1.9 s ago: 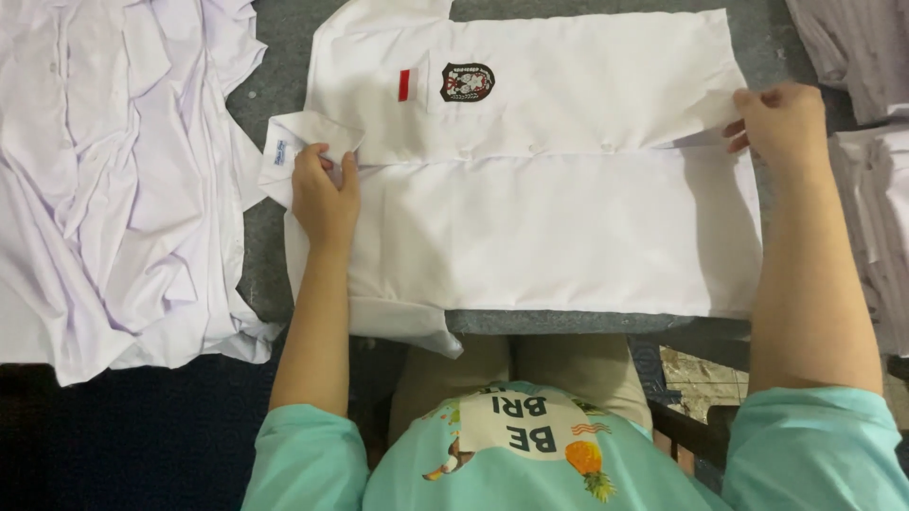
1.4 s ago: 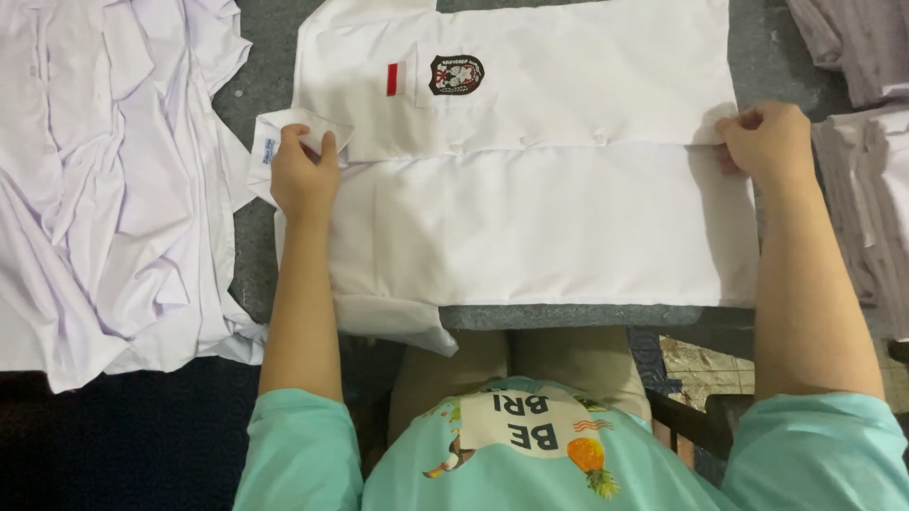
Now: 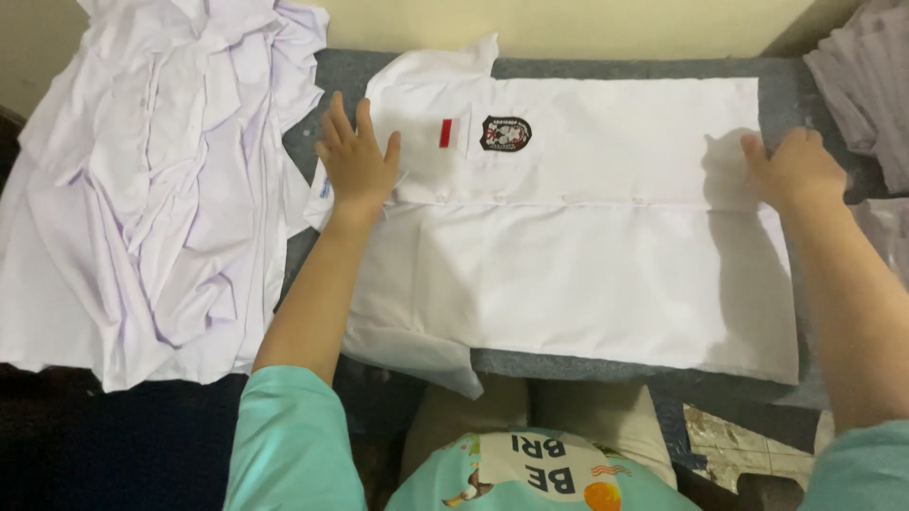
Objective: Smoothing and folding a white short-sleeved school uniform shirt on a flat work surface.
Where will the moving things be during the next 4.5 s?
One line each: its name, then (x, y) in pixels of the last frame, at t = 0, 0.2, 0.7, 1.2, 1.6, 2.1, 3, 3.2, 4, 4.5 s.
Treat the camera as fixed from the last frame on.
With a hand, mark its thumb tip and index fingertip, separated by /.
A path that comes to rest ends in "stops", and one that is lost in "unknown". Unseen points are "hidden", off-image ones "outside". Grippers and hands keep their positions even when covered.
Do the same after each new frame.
white short-sleeved uniform shirt with badge: (561, 210) (559, 210) (546, 218) (545, 222) (547, 221) (555, 208) stops
left hand: (393, 134)/(364, 105) (387, 108)/(354, 106) (383, 76)/(375, 97) (375, 76)/(374, 84) (376, 80)/(363, 75) (520, 110)/(493, 88) (503, 103)/(481, 79) (545, 137)/(526, 110) (417, 129)/(384, 111) (447, 110)/(417, 96)
right hand: (750, 132)/(794, 148) (737, 104)/(774, 114) (735, 79)/(734, 116) (746, 83)/(738, 108) (745, 85)/(758, 89) (567, 110)/(585, 95) (660, 99)/(703, 78) (554, 141)/(574, 119) (709, 136)/(737, 113) (648, 134)/(667, 113)

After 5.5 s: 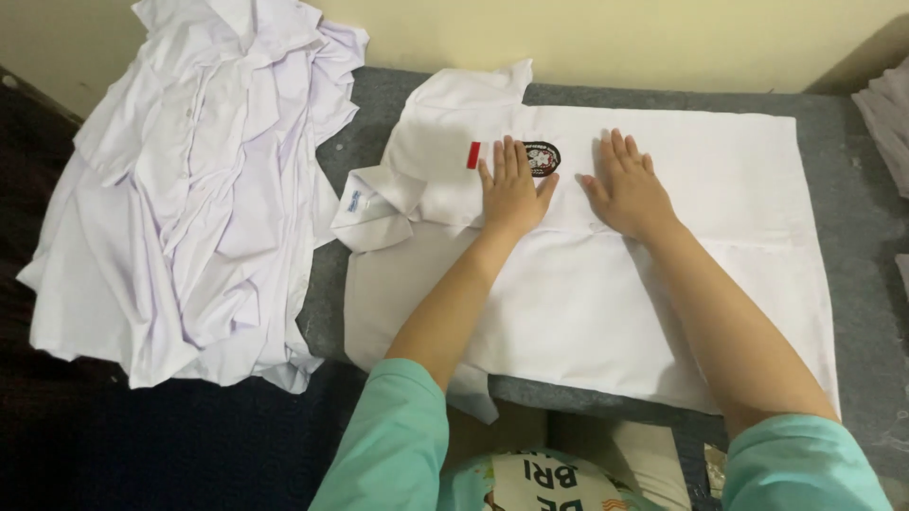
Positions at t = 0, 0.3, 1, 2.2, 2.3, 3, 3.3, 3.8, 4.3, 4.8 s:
left hand: (556, 173)/(519, 147) (450, 167)/(447, 160) (390, 185)/(387, 186) (406, 176)/(390, 174) (408, 177)/(391, 174) (418, 199)/(391, 167) (413, 198)/(385, 167) (414, 193)/(382, 162) (404, 179)/(394, 193) (406, 226)/(400, 208)
right hand: (582, 174)/(604, 142) (593, 173)/(617, 146) (417, 228)/(421, 195) (430, 209)/(433, 184) (432, 205)/(433, 183) (432, 183)/(432, 170) (432, 187)/(426, 171) (430, 181)/(434, 175) (431, 180)/(431, 170) (415, 229)/(418, 233)

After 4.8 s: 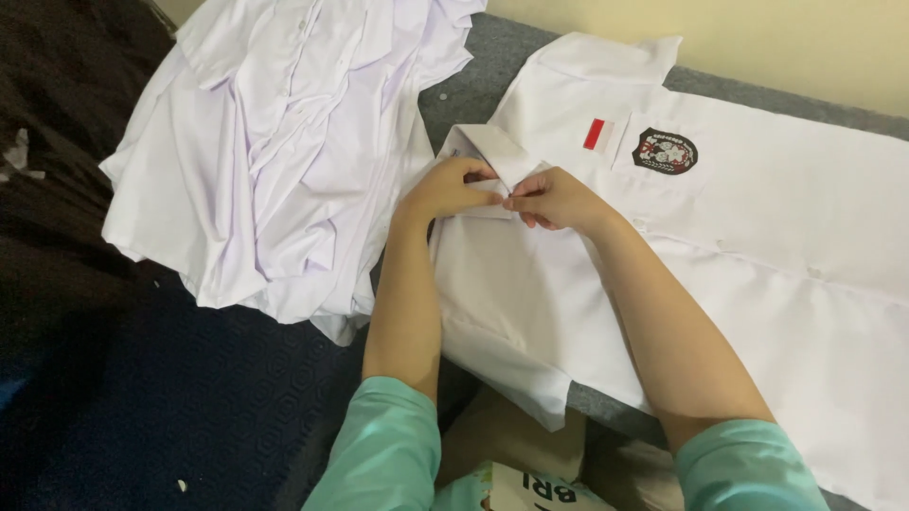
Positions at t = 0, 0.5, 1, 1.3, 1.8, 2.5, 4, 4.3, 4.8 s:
left hand: (504, 203)/(497, 181) (493, 183)/(495, 187) (503, 190)/(495, 193) (505, 189)/(499, 190) (507, 191)/(493, 192) (490, 194)/(471, 188) (477, 182)/(454, 185) (449, 156)/(425, 159) (450, 220)/(440, 220)

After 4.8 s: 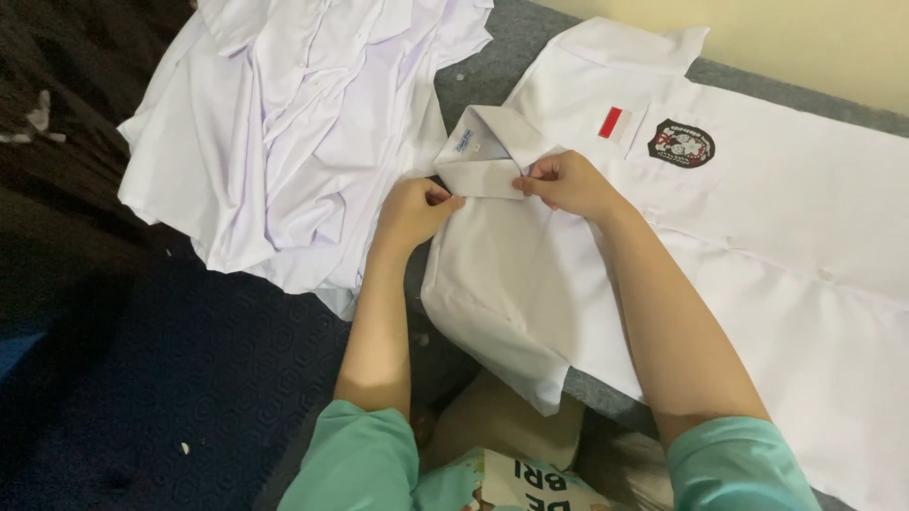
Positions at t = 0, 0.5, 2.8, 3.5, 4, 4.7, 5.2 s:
white short-sleeved uniform shirt with badge: (704, 246) (702, 249) (699, 251) (700, 250) (576, 409) (732, 226) (720, 224)
left hand: (461, 203)/(450, 203) (440, 196)/(439, 194) (426, 287)/(401, 325) (437, 310)/(445, 320) (114, 399)/(153, 358) (584, 132)/(554, 68) (467, 205)/(462, 190)
right hand: (518, 187)/(527, 198) (523, 180)/(528, 195) outside unknown

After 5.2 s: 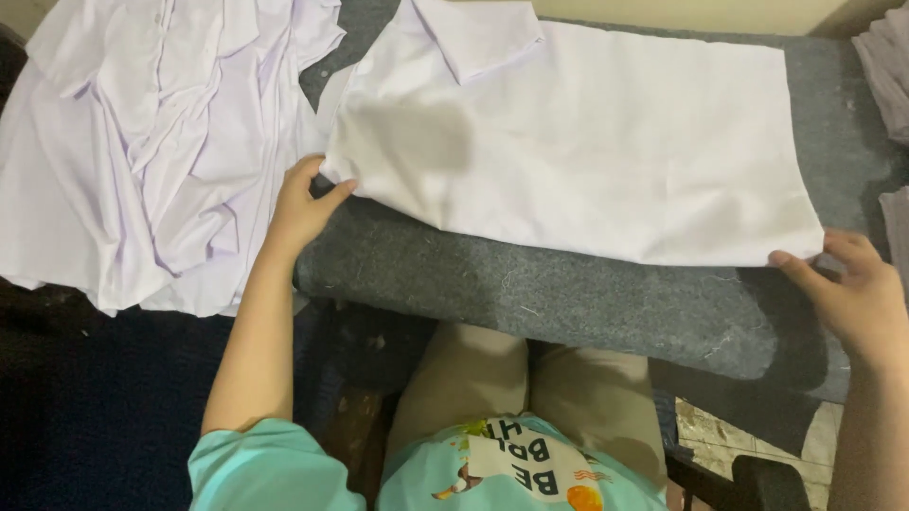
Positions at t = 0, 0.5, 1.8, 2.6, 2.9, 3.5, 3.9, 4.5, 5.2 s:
white short-sleeved uniform shirt with badge: (568, 139) (574, 142) (565, 185) (567, 178) (566, 180) (566, 185) (564, 179) stops
left hand: (355, 178)/(349, 168) (316, 131)/(346, 142) (339, 253)/(325, 239) (401, 211)/(384, 181) (396, 208)/(372, 178) (549, 241)/(546, 203) (539, 233)/(533, 195) (671, 327)/(672, 281) (662, 368)/(673, 325)
right hand: (779, 256)/(801, 239) (877, 192)/(826, 206) (792, 271)/(827, 253) (711, 250)/(745, 220) (767, 261)/(807, 235) (586, 250)/(607, 211) (757, 242)/(792, 213) (614, 256)/(606, 224) (641, 295)/(634, 248)

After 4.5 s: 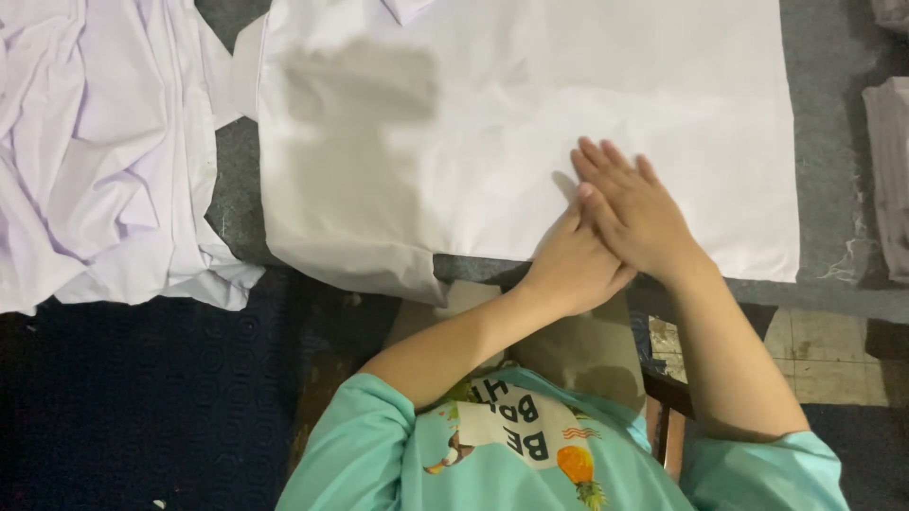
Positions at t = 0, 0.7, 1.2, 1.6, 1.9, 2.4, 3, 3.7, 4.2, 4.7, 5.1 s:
left hand: (645, 257)/(646, 208) (637, 300)/(648, 254) (640, 305)/(663, 243) (640, 298)/(662, 240) (648, 305)/(663, 239) (693, 244)/(699, 191) (559, 186)/(543, 134) (257, 176)/(212, 139) (431, 209)/(416, 158) (255, 185)/(206, 146) (420, 185)/(405, 135)
right hand: (584, 188)/(574, 152) (614, 227)/(605, 176) (746, 162)/(821, 123) (677, 175)/(690, 132) (796, 162)/(846, 141) (715, 162)/(728, 124) (713, 161)/(737, 121) stops

